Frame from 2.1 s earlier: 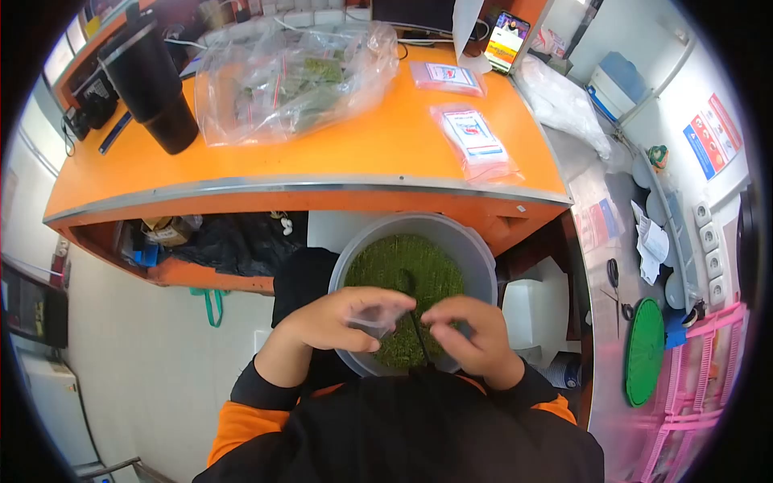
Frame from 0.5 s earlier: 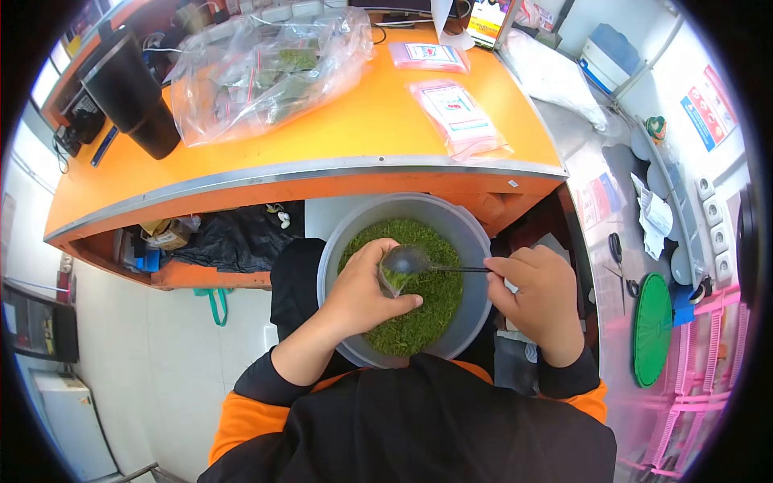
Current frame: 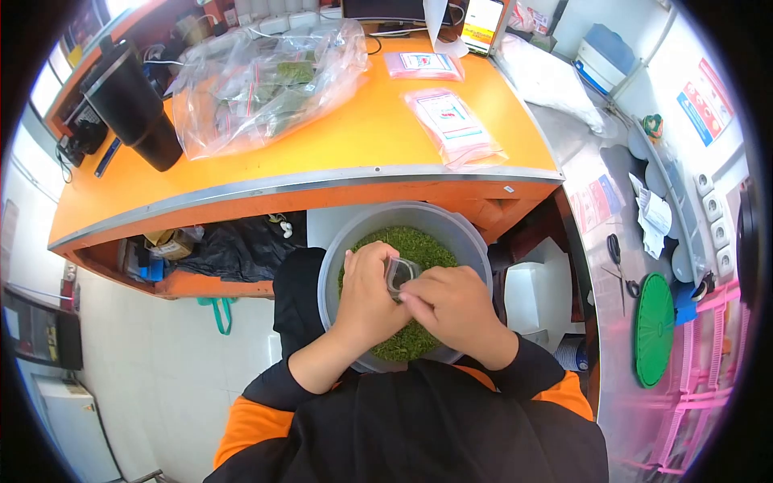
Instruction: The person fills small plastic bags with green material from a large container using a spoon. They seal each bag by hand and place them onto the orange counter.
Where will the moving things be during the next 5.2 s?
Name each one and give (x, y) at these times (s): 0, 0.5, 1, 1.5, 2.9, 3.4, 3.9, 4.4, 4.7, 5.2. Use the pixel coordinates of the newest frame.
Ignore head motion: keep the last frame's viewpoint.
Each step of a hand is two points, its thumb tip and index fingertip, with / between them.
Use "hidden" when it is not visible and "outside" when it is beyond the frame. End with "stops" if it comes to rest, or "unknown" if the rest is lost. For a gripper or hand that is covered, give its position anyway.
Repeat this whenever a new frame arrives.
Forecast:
black spoon: (434, 298) (432, 326) (432, 326) (432, 326) (432, 326) (432, 326) (432, 326) (432, 326) (432, 326) (395, 286)
small clear zip bag: (401, 278) (423, 292) (410, 266) hidden hidden hidden hidden hidden hidden hidden
small clear zip bag: hidden hidden hidden hidden (437, 291) (411, 310) (411, 304) (407, 305) (393, 328) (322, 301)
labelled pack of zip bags: (452, 124) (452, 124) (452, 124) (453, 119) (466, 142) stops
left hand: (416, 292)/(392, 252) (409, 292)/(400, 292) (399, 256)/(397, 250) (288, 81)/(265, 46) (437, 296)/(451, 267) (401, 325)/(389, 322) (419, 338)/(411, 339) (408, 314)/(399, 313) (405, 356)/(422, 310) (326, 341)/(354, 261)
right hand: (407, 303)/(405, 292) (449, 285)/(448, 279) (477, 219)/(474, 203) (476, 170)/(477, 163) (441, 298)/(444, 285) (417, 293)/(428, 277) (421, 324)/(421, 334) (423, 326)/(423, 318) (416, 353)/(415, 344) (411, 318)/(410, 307)

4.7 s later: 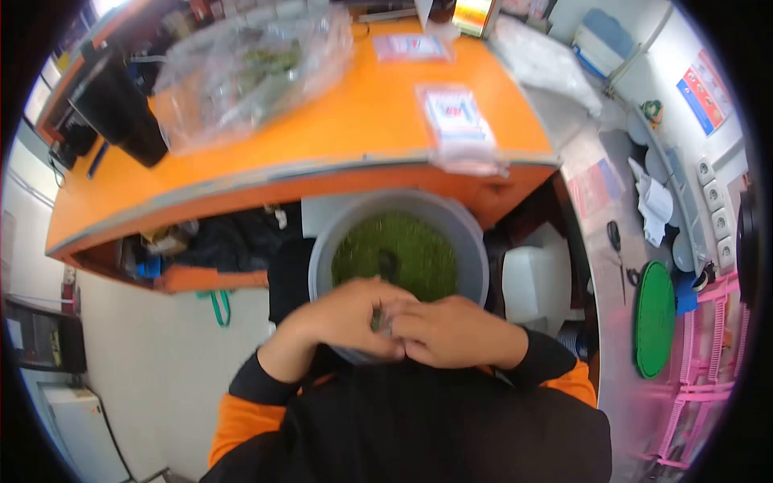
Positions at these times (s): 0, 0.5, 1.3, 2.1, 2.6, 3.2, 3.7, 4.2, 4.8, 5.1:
black spoon: (389, 268) (386, 276) (418, 281) (430, 264) (409, 321) stops
small clear zip bag: (384, 320) (307, 295) (341, 283) (381, 279) (395, 269) (421, 279) (315, 126) hidden hidden hidden
small clear zip bag: hidden hidden hidden hidden hidden hidden hidden hidden (415, 300) (405, 286)
left hand: (397, 349)/(414, 301) (311, 337)/(341, 252) (354, 321)/(351, 245) (404, 301)/(390, 243) (414, 295)/(390, 229) (402, 273)/(396, 269) (253, 102)/(256, 103) (359, 231)/(342, 163) (402, 309)/(395, 301) (412, 331)/(399, 322)
right hand: (409, 346)/(407, 336) (405, 308)/(404, 296) (465, 280)/(461, 276) (483, 270)/(483, 260) (421, 275)/(418, 263) (445, 263)/(445, 258) (483, 183)/(481, 164) (476, 161)/(486, 157) (418, 299)/(431, 285) (415, 323)/(412, 320)

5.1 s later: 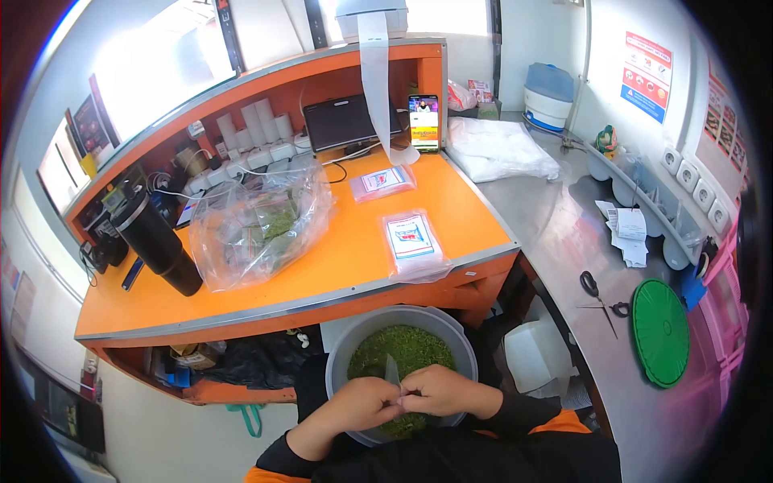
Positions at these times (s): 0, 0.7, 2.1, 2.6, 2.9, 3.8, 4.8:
black spoon: (373, 372) hidden (376, 365) (388, 387) (397, 371) hidden (385, 391)
small clear zip bag: (394, 378) (392, 406) (316, 380) (341, 379) (363, 368) (381, 367) (371, 360)
left hand: (405, 411)/(394, 405) (394, 393)/(391, 382) (339, 402)/(324, 352) (372, 402)/(341, 348) (386, 387)/(364, 344) (402, 380)/(373, 346) (363, 356)/(364, 352)
right hand: (403, 403)/(404, 403) (406, 410)/(404, 403) (420, 364)/(414, 360) (437, 381)/(437, 382) (449, 365)/(447, 363) (392, 385)/(387, 374) (417, 320)/(415, 310)

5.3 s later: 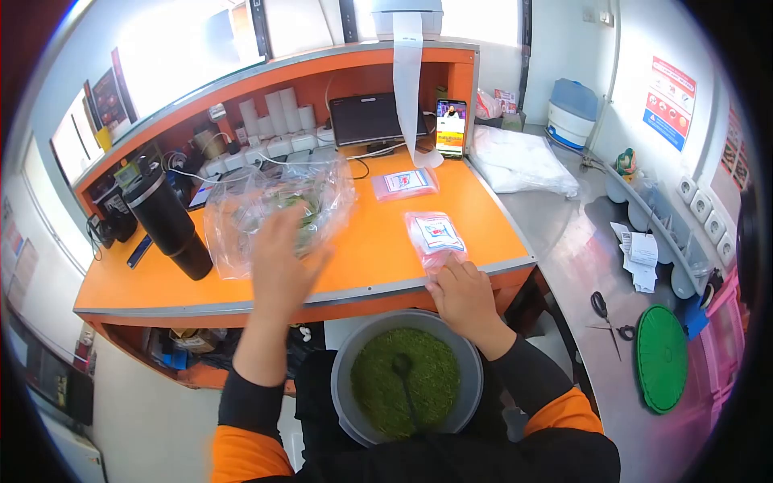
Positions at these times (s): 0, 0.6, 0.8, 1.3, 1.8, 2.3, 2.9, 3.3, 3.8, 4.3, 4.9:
black spoon: (407, 391) (407, 391) (407, 391) (407, 391) (407, 391) (407, 391) (407, 391) (407, 391) (398, 366) (403, 398) (409, 357)
small clear zip bag: hidden hidden (430, 285) (415, 364) (408, 367) (400, 370) (401, 396) (352, 381) (317, 382) (331, 373) (389, 367)
left hand: (326, 248)/(303, 206) (413, 313)/(406, 274) (418, 323)/(412, 284) (406, 364)/(407, 348) (399, 390)/(396, 386) (391, 377)/(385, 378) (401, 408)/(408, 374) (356, 408)/(369, 369) (314, 400)/(344, 355) (335, 400)/(346, 347) (406, 388)/(391, 344)
right hand: (431, 287)/(439, 281) (447, 294)/(446, 288) (446, 296)/(447, 288) (419, 370)/(422, 357) (412, 366)/(419, 358) (411, 376)/(415, 376) (409, 412)/(410, 403) (408, 392)/(409, 378) (427, 372)/(425, 367) (434, 392)/(432, 391) (459, 361)/(460, 355)

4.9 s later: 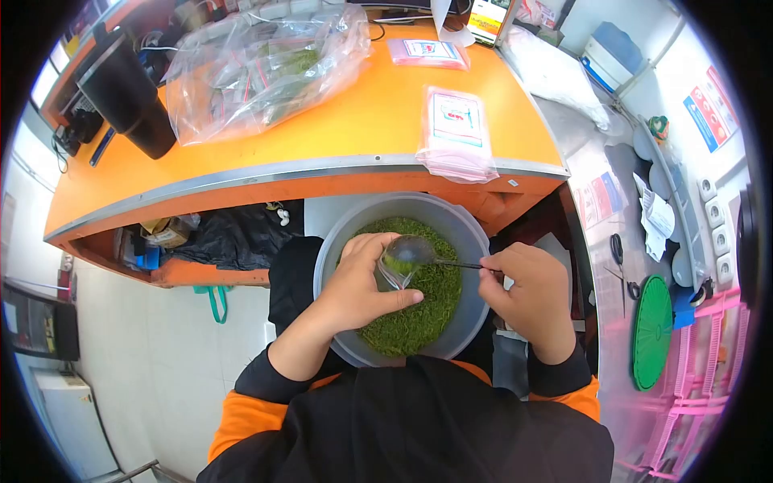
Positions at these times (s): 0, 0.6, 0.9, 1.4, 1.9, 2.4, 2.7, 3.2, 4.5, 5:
black spoon: (442, 261) (456, 333) stops
small clear zip bag: (395, 268) (414, 273) (422, 294) (422, 315) (264, 24) hidden hidden hidden hidden hidden
small clear zip bag: hidden hidden hidden hidden hidden hidden (460, 181) hidden (405, 295) (407, 305)
left hand: (414, 298)/(399, 237) (426, 308)/(405, 235) (420, 302)/(417, 286) (419, 298)/(417, 294) (238, 43)/(193, 17) (449, 190)/(442, 127) (463, 234)/(467, 173) (465, 300)/(482, 235) (386, 299)/(376, 303) (409, 315)/(412, 288)
right hand: (491, 273)/(493, 265) (435, 289)/(433, 278) (447, 287)/(442, 279) (438, 291)/(438, 282) (473, 196)/(472, 188) (473, 187)/(474, 176) (474, 195)/(479, 182) (451, 301)/(447, 286) (422, 309)/(425, 307) (417, 335)/(416, 321)

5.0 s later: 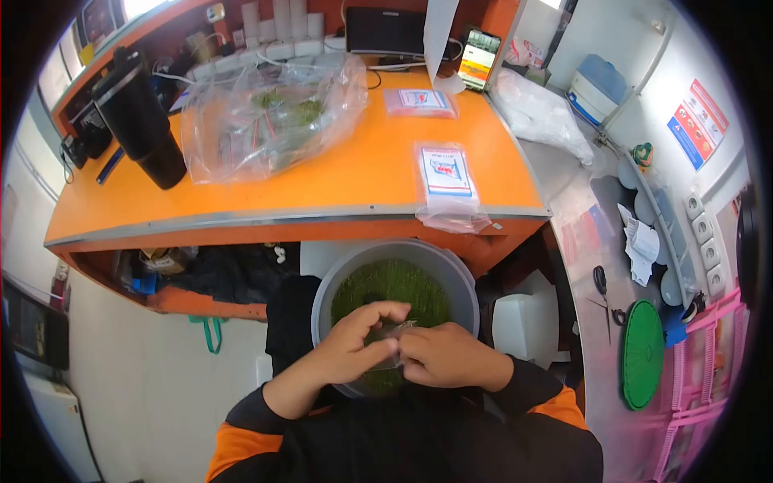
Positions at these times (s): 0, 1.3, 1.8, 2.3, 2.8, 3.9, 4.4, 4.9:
black spoon: (373, 301) (381, 354) (434, 300) (442, 291) (411, 342) stops
small clear zip bag: (396, 339) (312, 324) (374, 313) (380, 312) (399, 317) hidden hidden hidden
left hand: (398, 347)/(400, 324) (309, 361)/(340, 289) (388, 339)/(381, 281) (396, 333)/(382, 289) (406, 335)/(403, 280) (249, 104)/(221, 80) (396, 344)/(393, 335) (410, 364)/(391, 362)
right hand: (405, 366)/(404, 354) (413, 353)/(409, 350) (476, 313)/(473, 302) (458, 307)/(461, 292) (425, 323)/(428, 317) (454, 234)/(462, 230) (411, 341)/(418, 328) (405, 354)/(409, 353)

